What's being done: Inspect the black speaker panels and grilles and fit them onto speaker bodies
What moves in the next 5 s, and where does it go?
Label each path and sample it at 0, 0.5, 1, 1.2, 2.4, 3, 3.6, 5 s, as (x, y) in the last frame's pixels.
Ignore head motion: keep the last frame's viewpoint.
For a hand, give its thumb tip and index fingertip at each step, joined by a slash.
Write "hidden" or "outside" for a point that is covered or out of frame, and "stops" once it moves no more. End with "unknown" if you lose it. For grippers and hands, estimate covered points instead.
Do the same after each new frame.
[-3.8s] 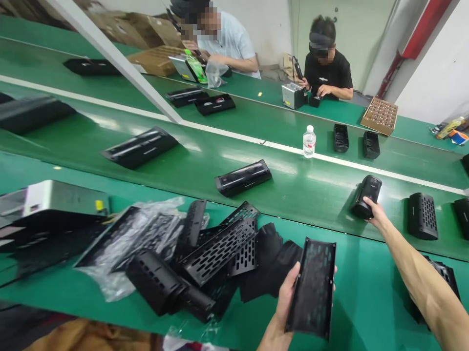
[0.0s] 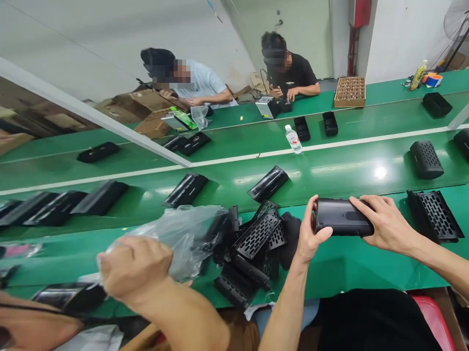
black speaker body: (343, 216) (349, 218) (355, 224) (356, 226) (366, 162) stops
black perforated grille panel: hidden hidden (354, 219) (355, 221) (362, 159) stops
black perforated grille panel: hidden hidden hidden hidden (426, 206) (381, 233) (361, 237) (361, 237)
black mesh fabric sheet: hidden hidden hidden hidden hidden hidden (309, 239) (341, 215)
left hand: (331, 229)/(317, 196) (316, 229)/(309, 202) (329, 213)/(329, 210) (332, 214)/(331, 213) (337, 237)/(355, 232) (320, 242)/(323, 247) (304, 259)/(304, 256) (307, 258)/(305, 254)
right hand: (368, 227)/(350, 199) (378, 227)/(375, 190) (373, 211)/(371, 217) (375, 220)/(371, 222) (426, 197)/(431, 201) (394, 223)/(396, 222) (311, 247)/(315, 248) (354, 191)/(356, 195)

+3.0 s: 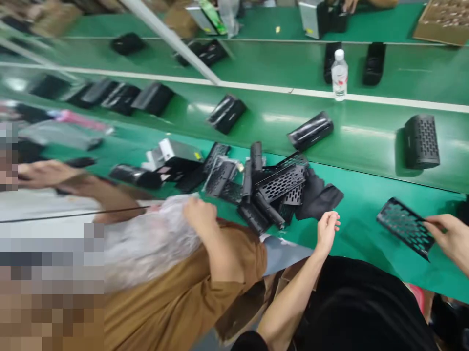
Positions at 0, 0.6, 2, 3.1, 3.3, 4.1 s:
black perforated grille panel: (405, 227) (380, 222) stops
black mesh fabric sheet: hidden (322, 201) (362, 190) (406, 195) (390, 214) (384, 214)
black mesh fabric sheet: hidden hidden (310, 202) (357, 189) stops
left hand: (336, 212)/(336, 216) (313, 217)/(314, 215) (315, 217)/(315, 213) (368, 194)/(364, 185) (380, 200)/(377, 202) (371, 207)/(364, 200)
right hand: (428, 225)/(428, 224) (322, 209)/(325, 211) (388, 171)/(388, 176) (418, 200)/(420, 203) (408, 212)/(405, 217) (397, 213)/(398, 220)

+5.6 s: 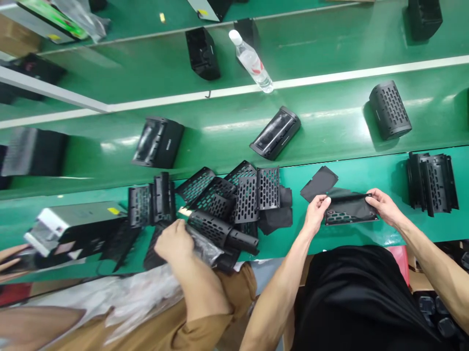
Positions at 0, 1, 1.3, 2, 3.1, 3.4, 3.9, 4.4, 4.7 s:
black perforated grille panel: (350, 214) (352, 219) (353, 220) (353, 219) (354, 213) (352, 208) (351, 224) stops
black mesh fabric sheet: (352, 206) (352, 218) (353, 219) (354, 219) (354, 212) (353, 207) hidden hidden hidden
left hand: (331, 198)/(330, 201) (330, 218)/(329, 202) (330, 220)/(329, 203) (330, 228)/(328, 199) (324, 206)/(329, 205) (328, 206)/(329, 203) (330, 210)/(335, 202) (335, 207)/(339, 204) (338, 210)/(341, 204)
right hand: (364, 197)/(367, 198) (367, 209)/(365, 201) (369, 209)/(366, 202) (370, 208)/(367, 202) (377, 203)/(374, 197) (378, 204)/(375, 197) (343, 204)/(346, 190) (345, 203)/(345, 205) (345, 203)/(348, 207)

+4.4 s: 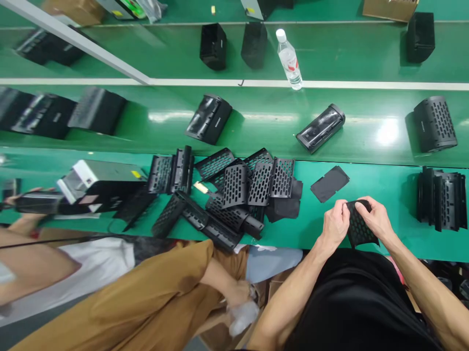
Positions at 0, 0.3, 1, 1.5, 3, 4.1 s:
black perforated grille panel: (361, 224) (361, 225) (363, 225) (363, 221) (360, 215) (364, 213)
right hand: (355, 203)/(354, 205) (356, 202)/(356, 208) (357, 200)/(355, 204) (361, 195)/(359, 196) (384, 216)/(378, 205) (387, 210)/(384, 210)

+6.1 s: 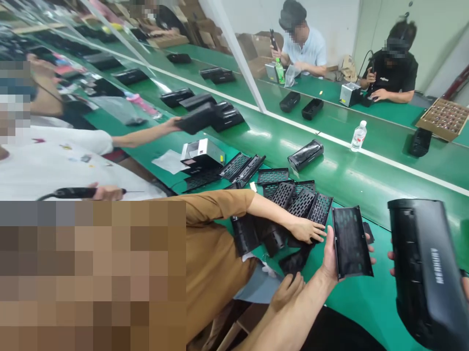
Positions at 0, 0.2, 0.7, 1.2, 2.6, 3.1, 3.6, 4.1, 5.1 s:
black speaker body: (427, 271) (408, 258) (398, 252) (398, 246) (418, 241) (395, 258) (400, 268) (398, 270) (385, 285)
black perforated grille panel: (352, 242) (359, 248) (359, 262) hidden hidden hidden hidden (401, 285) (391, 276)
left hand: (328, 224)/(367, 238) (342, 226)/(377, 232) (353, 238)/(397, 236) (360, 231)/(403, 237) (382, 230)/(403, 228) (373, 265)/(365, 219) (368, 262)/(363, 226) (373, 251)/(367, 229) (368, 251)/(362, 245)
right hand: (447, 271)/(410, 235) (420, 264)/(422, 219) (392, 261)/(406, 214) (396, 249)/(405, 212) (399, 272)/(440, 229) (415, 289)/(430, 244) (425, 307)/(432, 262) (427, 284)/(422, 262) (405, 301)/(397, 290)

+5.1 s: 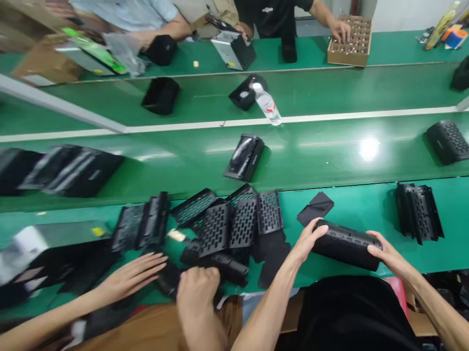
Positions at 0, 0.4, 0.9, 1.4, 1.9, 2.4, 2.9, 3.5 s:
black speaker body: (347, 246) (347, 151) (361, 144) stops
black perforated grille panel: (348, 237) (349, 148) (363, 142) stops
black perforated grille panel: hidden hidden (411, 202) (366, 226) (348, 247) stops
black mesh fabric sheet: hidden hidden hidden hidden (309, 216) (313, 212) (328, 219) (352, 229)
left hand: (325, 225)/(323, 217) (313, 208)/(314, 210) (321, 220)/(319, 220) (310, 220)/(309, 220) (299, 224)/(301, 222) (306, 218)/(305, 220) (305, 215)/(302, 216) (344, 236)/(342, 233)
right hand: (368, 244)/(364, 233) (362, 153)/(356, 165) (404, 199)/(405, 200) (368, 249)/(367, 251) (314, 224)/(316, 225) (319, 205)/(322, 209) unknown

